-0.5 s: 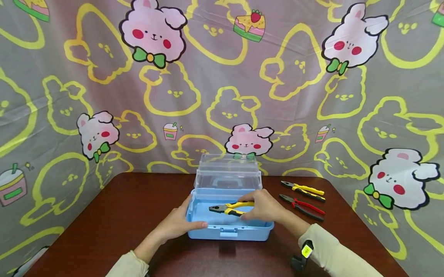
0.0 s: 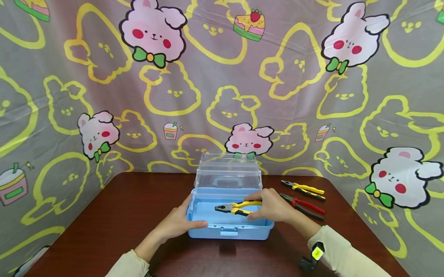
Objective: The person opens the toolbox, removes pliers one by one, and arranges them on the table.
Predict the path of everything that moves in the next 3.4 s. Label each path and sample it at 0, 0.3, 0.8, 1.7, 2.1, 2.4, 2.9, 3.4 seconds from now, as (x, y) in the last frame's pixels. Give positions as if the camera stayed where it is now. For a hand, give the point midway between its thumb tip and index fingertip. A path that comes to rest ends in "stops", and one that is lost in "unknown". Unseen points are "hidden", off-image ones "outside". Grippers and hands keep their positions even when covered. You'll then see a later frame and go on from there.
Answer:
yellow and black handled pliers: (234, 208) (240, 207) (249, 207) (272, 204) (284, 206) (290, 207) (295, 212) (296, 215)
right hand: (244, 210) (250, 209) (259, 209) (283, 209) (294, 211) (300, 213) (305, 219) (304, 222)

